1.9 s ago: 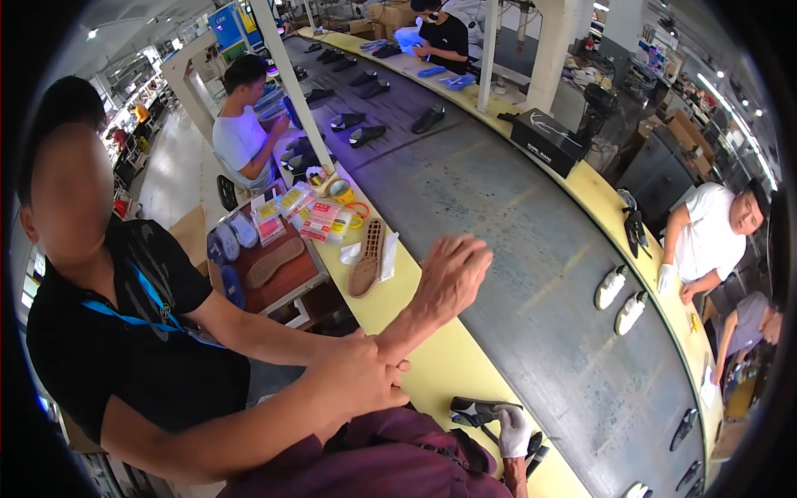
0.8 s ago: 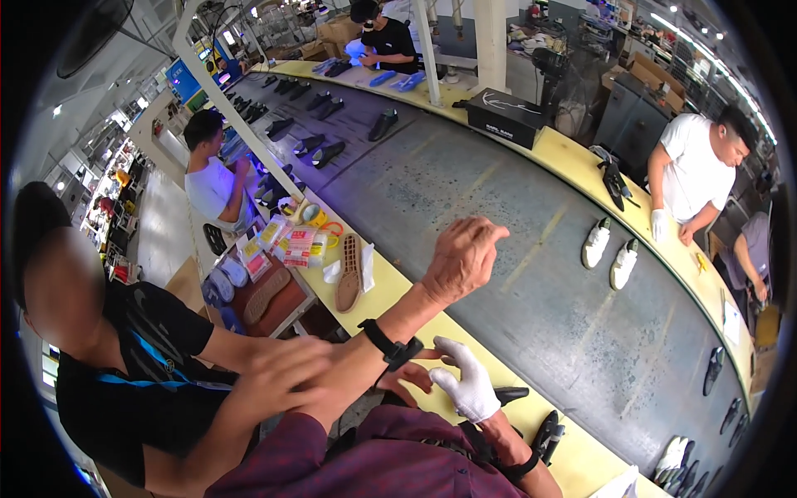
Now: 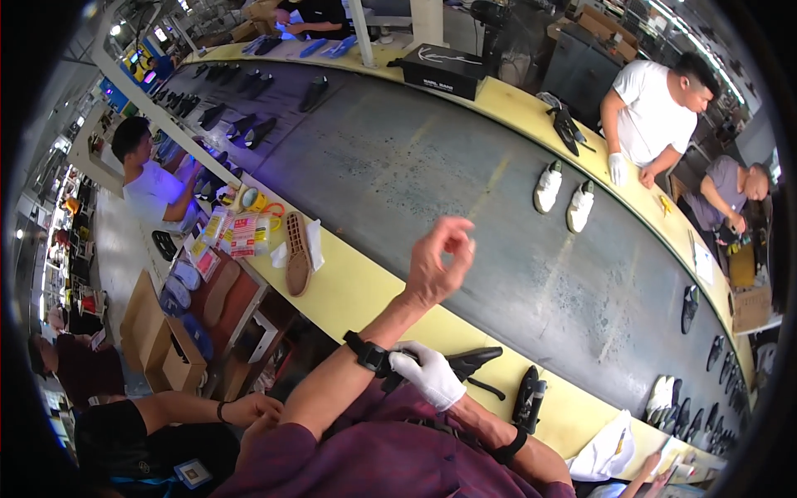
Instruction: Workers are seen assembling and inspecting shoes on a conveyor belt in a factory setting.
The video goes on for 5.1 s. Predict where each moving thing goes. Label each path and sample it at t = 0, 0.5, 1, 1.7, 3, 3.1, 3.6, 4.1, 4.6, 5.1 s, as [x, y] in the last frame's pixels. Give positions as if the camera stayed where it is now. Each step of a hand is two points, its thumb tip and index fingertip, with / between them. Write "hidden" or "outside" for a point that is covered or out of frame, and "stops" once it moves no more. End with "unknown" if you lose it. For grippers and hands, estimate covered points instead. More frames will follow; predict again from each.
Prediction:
black sneaker: [467, 364] [467, 364] [467, 364] [467, 364] [466, 346] [466, 346] [470, 341] [470, 343] [469, 342] [467, 352]
left hand: [468, 238]/[470, 236] [402, 240]/[409, 245] [397, 249]/[405, 251] [420, 306]/[421, 303] [441, 365]/[445, 332] [440, 365]/[444, 333] [442, 360]/[448, 327] [441, 361]/[446, 331] [441, 363]/[442, 338] [454, 367]/[451, 345]
right hand: [390, 356]/[392, 350] [473, 405]/[472, 393] [480, 421]/[475, 413] [492, 417]/[495, 410] [486, 419]/[490, 416] [485, 419]/[490, 415] [470, 404]/[474, 399] [473, 412]/[477, 406] [551, 400]/[560, 397] [528, 388]/[542, 385]

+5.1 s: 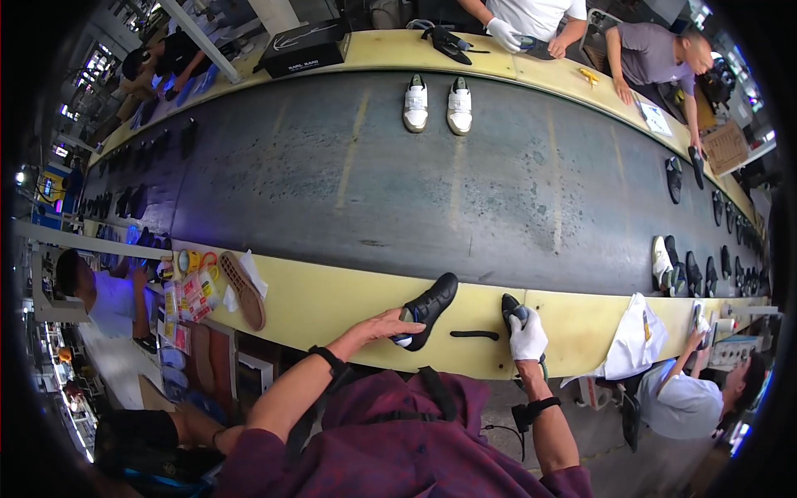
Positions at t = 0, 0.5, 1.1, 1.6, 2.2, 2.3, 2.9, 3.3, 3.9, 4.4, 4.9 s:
black sneaker: [426, 311] [441, 312] [420, 316] [419, 323] [418, 323] [416, 318] [415, 297] [365, 269] [304, 213] stops
left hand: [422, 331]/[413, 309] [425, 330]/[437, 311] [392, 337]/[408, 313] [392, 341]/[393, 314] [401, 336]/[395, 308] [395, 332]/[391, 306] [411, 327]/[400, 291] [370, 288]/[363, 292] [333, 284]/[321, 260] [378, 338]/[354, 287] [368, 327]/[347, 278]
right hand: [513, 317]/[526, 309] [513, 315]/[526, 307] [515, 315]/[525, 308] [516, 312]/[525, 305] [522, 312]/[531, 306] [519, 312]/[529, 307] [516, 317]/[527, 311] [498, 315]/[506, 311] [501, 321]/[514, 315] [496, 316]/[506, 312] [517, 306]/[524, 300]

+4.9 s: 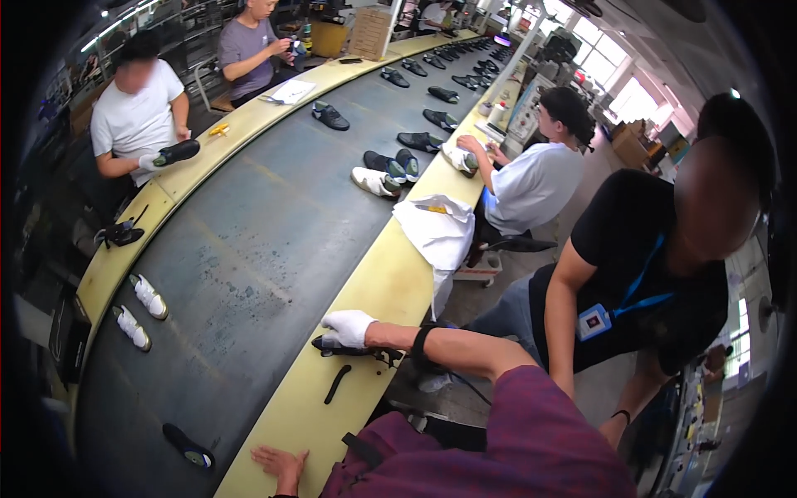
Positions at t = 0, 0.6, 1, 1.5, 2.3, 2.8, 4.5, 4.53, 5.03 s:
small black iron with hose: [349, 346] [352, 340] [357, 341] [360, 333] [351, 338] [349, 343] [365, 321] stops
left hand: [306, 454]/[255, 448] [311, 448]/[259, 445] [312, 444]/[262, 443] [316, 439]/[267, 438] [315, 444]/[264, 443] [314, 450]/[261, 446] [352, 332]/[354, 328] [352, 329]/[354, 325] [371, 313]/[374, 310]
right hand: [324, 337]/[326, 326] [322, 338]/[324, 329] [319, 334]/[322, 327] [331, 337]/[333, 332] [325, 343]/[329, 337] [333, 339]/[336, 332] [363, 344]/[357, 328] [363, 344]/[357, 329] [367, 350]/[358, 335]

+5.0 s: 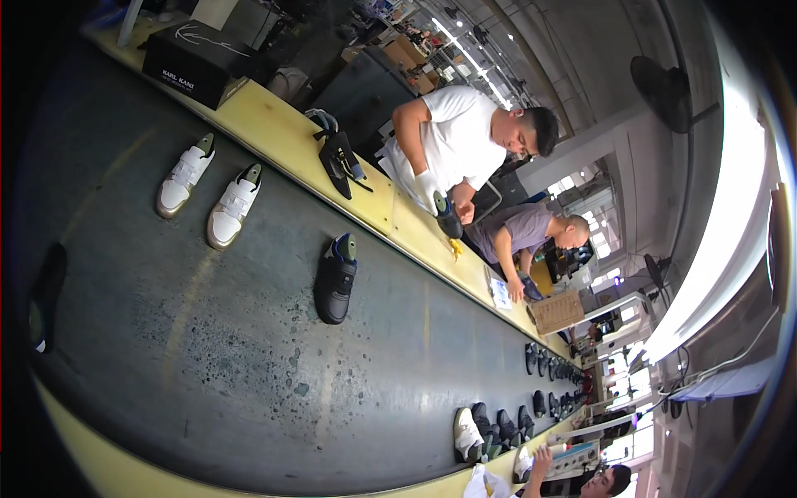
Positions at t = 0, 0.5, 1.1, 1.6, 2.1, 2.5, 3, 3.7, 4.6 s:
left hand: outside/[372, 497] outside outside outside outside outside outside unknown
right hand: outside outside outside outside outside outside outside [309, 480]/[307, 478] outside

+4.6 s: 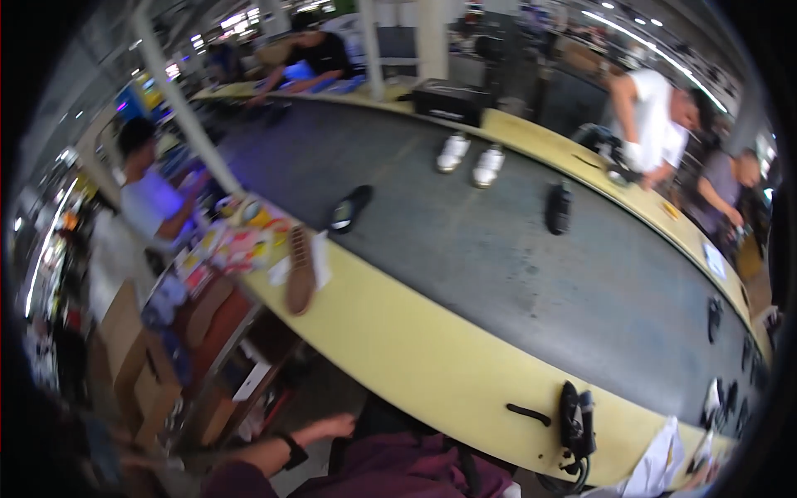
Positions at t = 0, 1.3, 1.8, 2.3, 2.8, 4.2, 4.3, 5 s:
small black iron with hose: [577, 421] hidden hidden hidden hidden [555, 420] [547, 418] [566, 428]
left hand: [352, 427]/[349, 427] [412, 366]/[396, 337] [415, 364]/[398, 337] [415, 364]/[398, 336] [415, 364]/[397, 336] [399, 378]/[384, 348] [385, 381]/[370, 352] [400, 361]/[394, 335]
right hand: [506, 483]/[506, 483] [571, 395]/[578, 389] [581, 388]/[582, 376] [574, 395]/[583, 384] [575, 385]/[579, 377] [544, 394]/[545, 398] [562, 400]/[562, 405] [551, 404]/[565, 404]

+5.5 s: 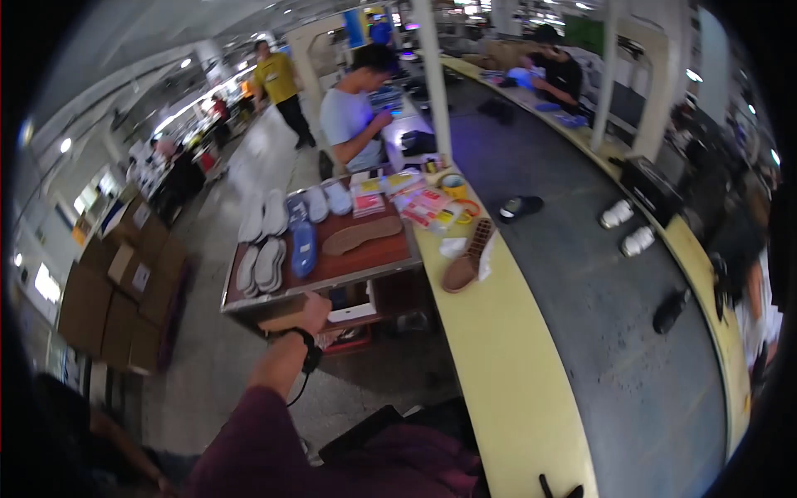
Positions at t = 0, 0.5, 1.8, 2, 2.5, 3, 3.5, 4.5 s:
small black iron with hose: [575, 492] hidden outside outside outside outside outside outside
left hand: [335, 318]/[329, 315] [338, 327]/[332, 327] [411, 384]/[415, 379] [440, 374]/[448, 368] [513, 426]/[537, 407] [527, 422]/[549, 402] [529, 427]/[552, 406] [531, 430]/[552, 411]
right hand: outside outside outside outside [569, 489]/[583, 493] [570, 486]/[575, 494] outside outside

